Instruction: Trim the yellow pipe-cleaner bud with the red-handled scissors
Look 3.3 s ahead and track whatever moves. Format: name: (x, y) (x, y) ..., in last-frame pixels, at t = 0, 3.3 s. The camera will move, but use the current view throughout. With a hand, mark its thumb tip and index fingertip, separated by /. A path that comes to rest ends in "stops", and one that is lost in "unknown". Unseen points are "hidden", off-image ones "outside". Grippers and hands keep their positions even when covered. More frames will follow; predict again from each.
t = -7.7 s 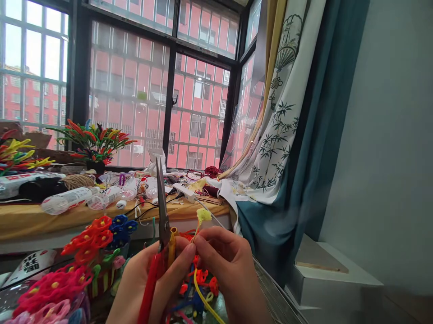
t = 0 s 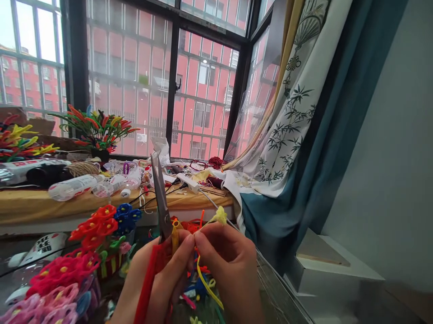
red-handled scissors: (165, 227) (151, 225)
yellow pipe-cleaner bud with stem: (220, 216) (214, 228)
left hand: (201, 239)/(186, 266) (189, 232)/(174, 274)
right hand: (191, 236)/(192, 243) (217, 228)/(208, 216)

